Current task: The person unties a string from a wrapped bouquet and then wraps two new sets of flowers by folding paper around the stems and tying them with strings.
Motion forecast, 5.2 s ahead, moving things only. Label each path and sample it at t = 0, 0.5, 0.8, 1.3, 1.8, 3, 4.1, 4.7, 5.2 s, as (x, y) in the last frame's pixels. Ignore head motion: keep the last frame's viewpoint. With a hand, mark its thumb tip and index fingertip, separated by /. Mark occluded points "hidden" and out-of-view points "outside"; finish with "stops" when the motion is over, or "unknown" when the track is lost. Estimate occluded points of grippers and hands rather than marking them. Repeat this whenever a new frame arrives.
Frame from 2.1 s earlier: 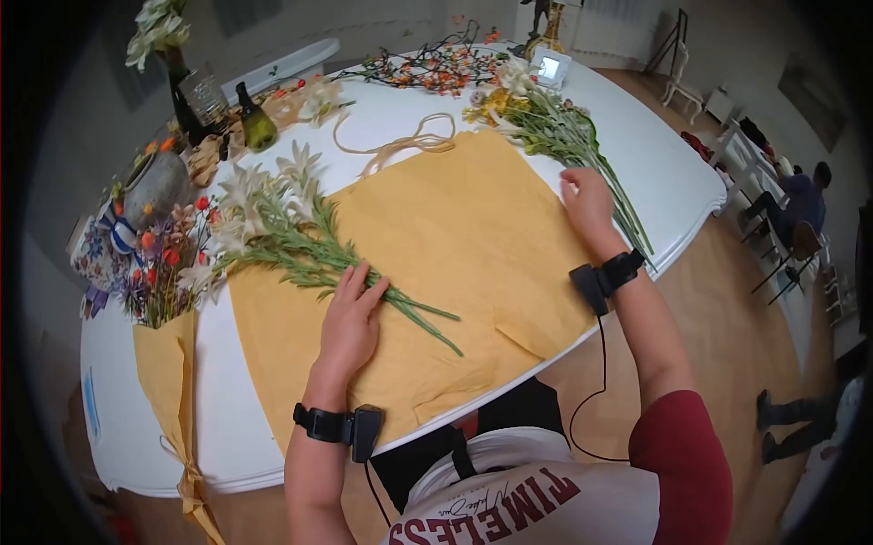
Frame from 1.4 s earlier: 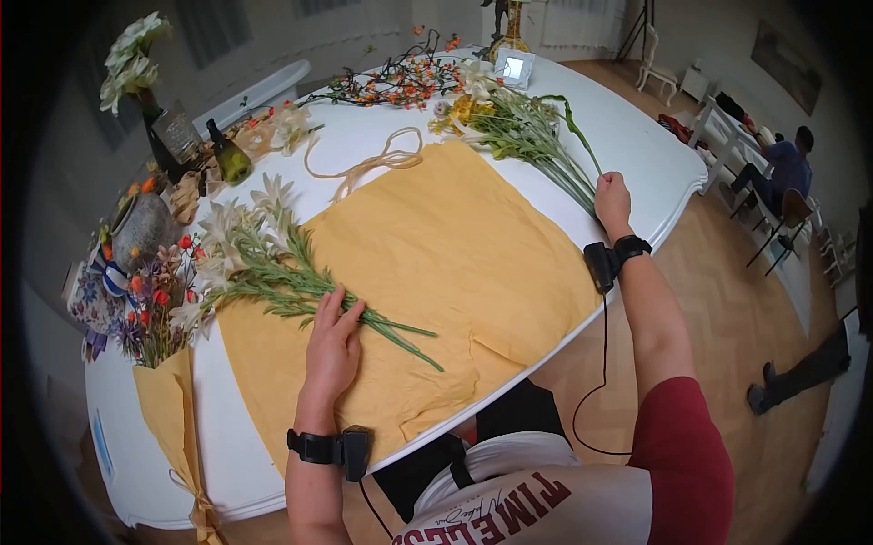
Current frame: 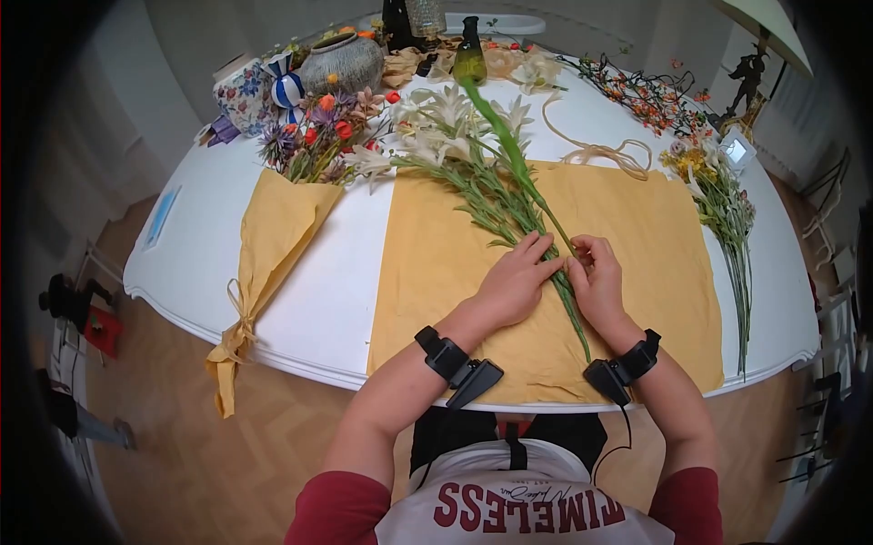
bunch of white lilies: (484, 184) (485, 185) (487, 186) (491, 186) (512, 190) (500, 187) (500, 188) (506, 188) (517, 191)
long green leaf stem: (518, 161) (534, 167) (530, 178) (538, 173) (547, 182) (534, 177) (539, 177) (549, 185) (555, 180)
pale pink flower stem: (730, 211) (730, 211) (730, 211) (730, 211) (732, 226) (539, 155) (507, 180) (495, 175) hidden
leafy white lily stem: (718, 195) (718, 195) (718, 195) (718, 195) (718, 195) (718, 195) (718, 195) (718, 195) (726, 217)
right hand: (571, 258)/(574, 240) (583, 255)/(584, 248) (570, 275)/(571, 273) (659, 256)/(655, 256) (749, 306)/(748, 309) (603, 252)/(596, 251) (577, 296)/(570, 271) (617, 279)/(612, 265) (747, 305)/(746, 306)

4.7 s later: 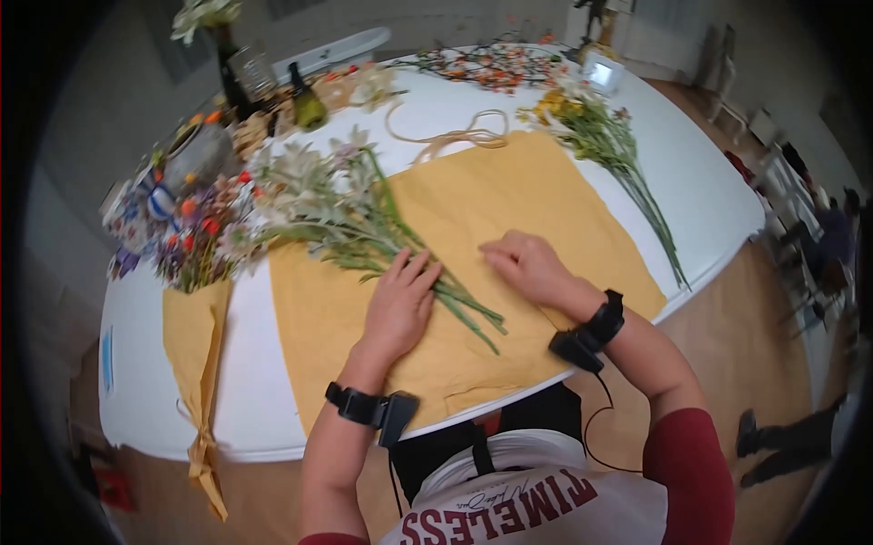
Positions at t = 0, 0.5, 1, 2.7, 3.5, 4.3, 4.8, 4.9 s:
leafy white lily stem: (608, 139) (613, 140) (635, 140) (653, 50) (690, 50) (570, 25) (347, 121) (314, 173)
right hand: (493, 260)/(483, 249) (664, 214)/(664, 215) (669, 201)/(668, 205) (685, 139)/(683, 144) (715, 103)/(710, 109) (639, 95)/(622, 91) (460, 181)/(457, 169) (440, 210)/(436, 199)

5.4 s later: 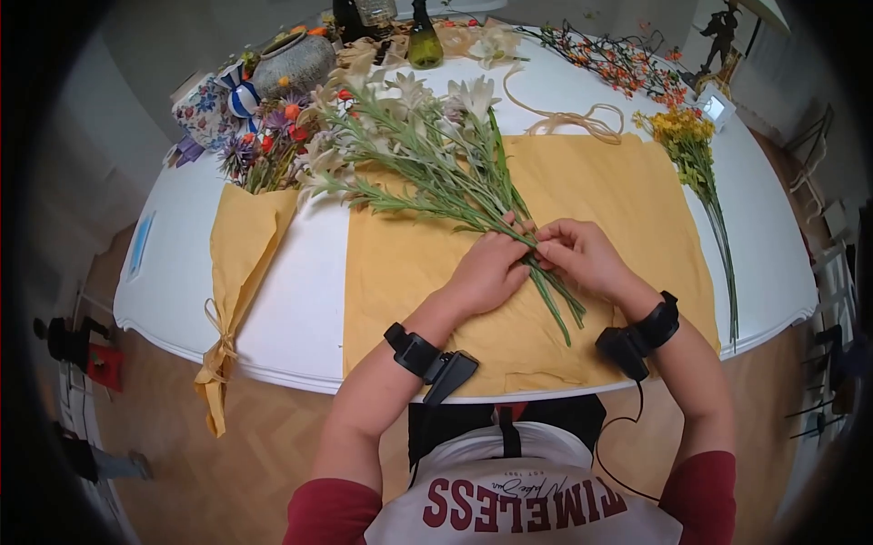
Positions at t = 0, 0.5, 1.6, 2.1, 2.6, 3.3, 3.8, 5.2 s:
long green leaf stem: (501, 163) (504, 160) (492, 147) hidden hidden hidden hidden hidden
leafy white lily stem: (423, 184) (433, 178) (494, 29) (464, 126) (453, 153) hidden hidden hidden
left hand: (524, 271)/(536, 247) (523, 260)/(534, 241) (498, 216)/(501, 225) (489, 212)/(492, 223) (488, 217)/(489, 236) (519, 264)/(531, 233) (517, 262)/(529, 236) (515, 251)/(538, 236)
right hand: (540, 250)/(537, 240) (560, 230)/(556, 235) (597, 166)/(584, 171) (561, 223)/(560, 224) (537, 266)/(530, 242) (632, 234)/(630, 215) (667, 235)/(680, 221) (668, 298)/(657, 309)

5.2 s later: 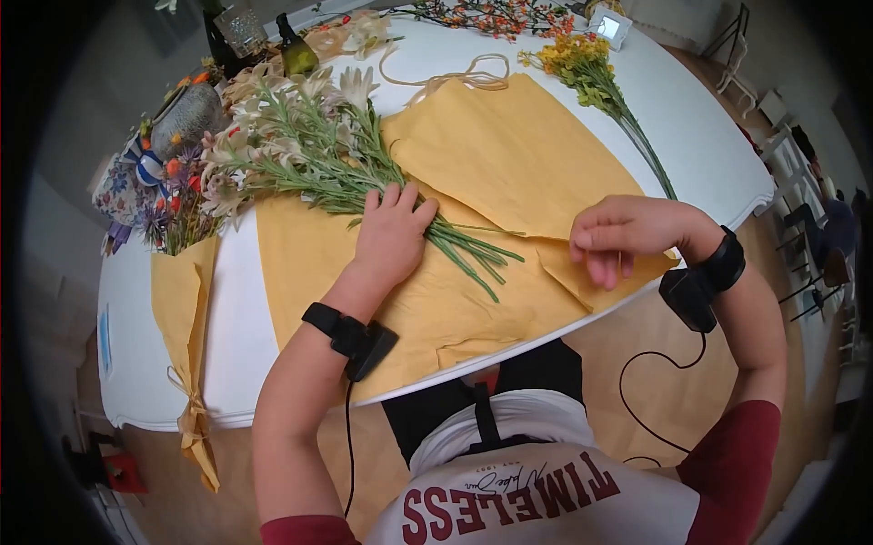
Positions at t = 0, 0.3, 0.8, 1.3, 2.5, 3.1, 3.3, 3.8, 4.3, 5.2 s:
bunch of white lilies: (325, 163) (327, 163) (327, 161) (330, 159) (322, 160) (304, 168) (293, 163) (299, 155) stops
yellow wrapping paper sheet: (443, 234) (447, 234) (446, 230) (452, 232) (449, 230) (411, 230) (400, 230) (395, 243) (410, 246) (420, 251)
left hand: (412, 225)/(431, 203) (414, 222)/(437, 185) (423, 231)/(455, 204) (417, 229)/(455, 202) (417, 228)/(453, 202) (427, 229)/(440, 207) (427, 239)/(429, 215) (368, 230)/(368, 228) (396, 257)/(393, 255) (398, 259)/(393, 258)
right hand: (580, 221)/(576, 236) (549, 276)/(542, 242) (549, 312)/(537, 258) (642, 284)/(639, 251) (619, 219)/(626, 209) (460, 261)/(448, 244) (442, 289)/(423, 263) (438, 294)/(426, 273) (493, 341)/(483, 321) (521, 296)/(529, 284)

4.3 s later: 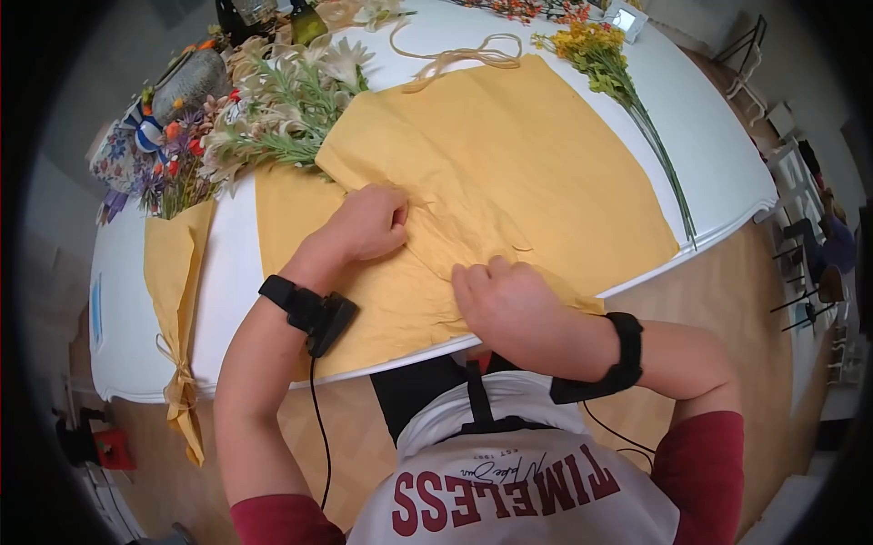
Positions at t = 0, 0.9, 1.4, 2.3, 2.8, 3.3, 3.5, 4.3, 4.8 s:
yellow wrapping paper sheet: (409, 218) (419, 227) (380, 236) (386, 251) (413, 227) (423, 201) (430, 204) (444, 218) (448, 218)
left hand: (396, 226)/(393, 224) (398, 228)/(393, 227) (285, 269)/(285, 258) (261, 273)/(249, 299) (353, 106)/(369, 122) (424, 116)/(434, 130) (426, 121)/(435, 131) stops
right hand: (492, 316)/(483, 295) (526, 270)/(535, 258) (440, 283)/(417, 240) (448, 265)/(422, 236) (448, 268)/(425, 225) (461, 259)/(454, 245) (486, 233)/(477, 225) (497, 267)/(485, 265) (515, 283)/(515, 273)

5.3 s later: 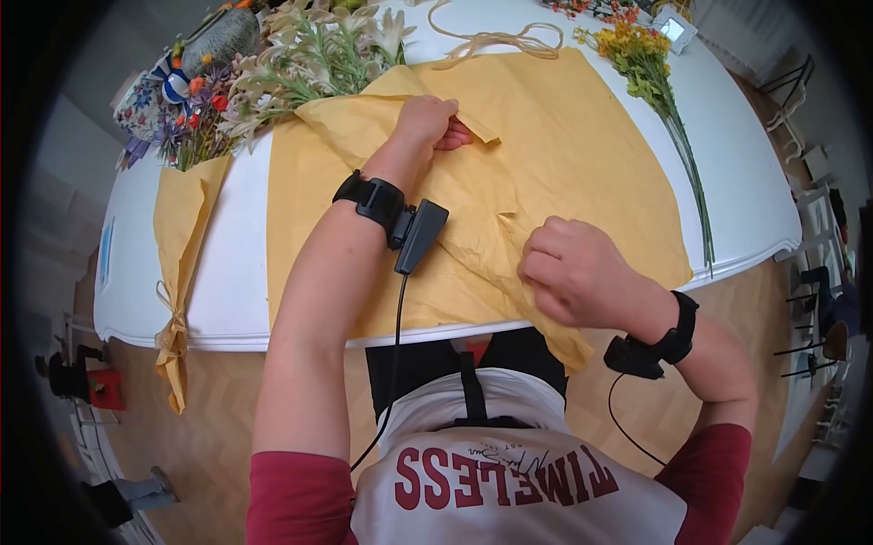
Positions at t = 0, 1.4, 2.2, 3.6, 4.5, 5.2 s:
bunch of white lilies: (327, 82) (328, 69) (332, 59) (319, 60) stops
yellow wrapping paper sheet: (457, 202) (416, 163) (414, 167) (399, 159) (416, 174) (412, 171)
tan raffia string: (492, 40) (492, 40) (492, 40) (481, 41) (535, 98) (538, 105)
left hand: (453, 102)/(461, 115) (424, 182)/(437, 174) (440, 191)/(452, 180) (460, 218)/(477, 210) (469, 213)/(486, 208) (471, 224)/(476, 223)
right hand: (534, 285)/(542, 275) (452, 172)/(468, 141) (436, 150)/(429, 148) (487, 44)/(481, 40) (472, 196)/(496, 223) (439, 208)/(447, 225)

